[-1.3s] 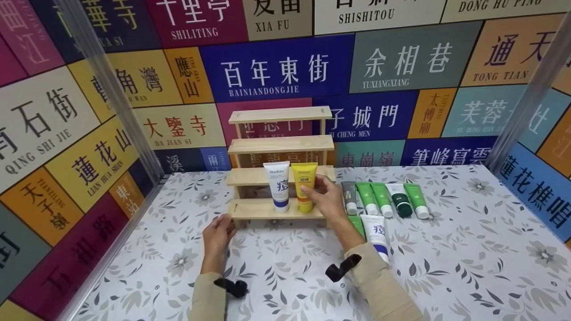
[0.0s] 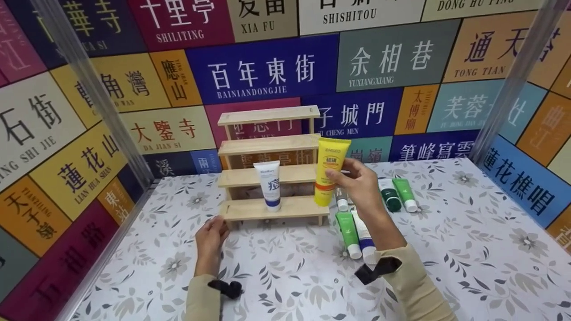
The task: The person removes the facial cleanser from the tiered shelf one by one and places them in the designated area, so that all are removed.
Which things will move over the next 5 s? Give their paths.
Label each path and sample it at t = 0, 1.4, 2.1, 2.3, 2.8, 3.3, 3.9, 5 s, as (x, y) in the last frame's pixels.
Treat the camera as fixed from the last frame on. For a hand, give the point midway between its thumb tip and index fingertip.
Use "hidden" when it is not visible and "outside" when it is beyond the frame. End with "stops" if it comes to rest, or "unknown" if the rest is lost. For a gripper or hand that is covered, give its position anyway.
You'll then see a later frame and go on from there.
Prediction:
yellow cleanser tube: (329, 171) (387, 210) (389, 228) (392, 234) (391, 239) (389, 239) stops
right hand: (336, 160) (394, 198) (394, 217) (397, 222) (399, 226) (396, 224) (395, 221) (371, 182)

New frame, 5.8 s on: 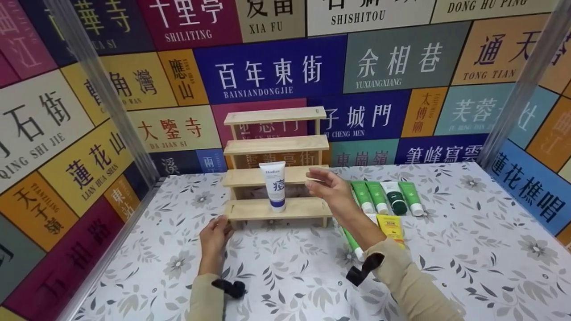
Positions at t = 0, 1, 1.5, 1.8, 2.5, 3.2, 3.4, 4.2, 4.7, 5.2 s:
white and blue cleanser tube: (275, 185) (274, 186) (283, 188) (295, 188) (350, 184) (404, 197) (404, 202) (418, 234) (417, 243) (415, 242)
right hand: (314, 172) (284, 176) (293, 178) (305, 178) (361, 173) (414, 184) (415, 187) (425, 216) (424, 227) (424, 226)

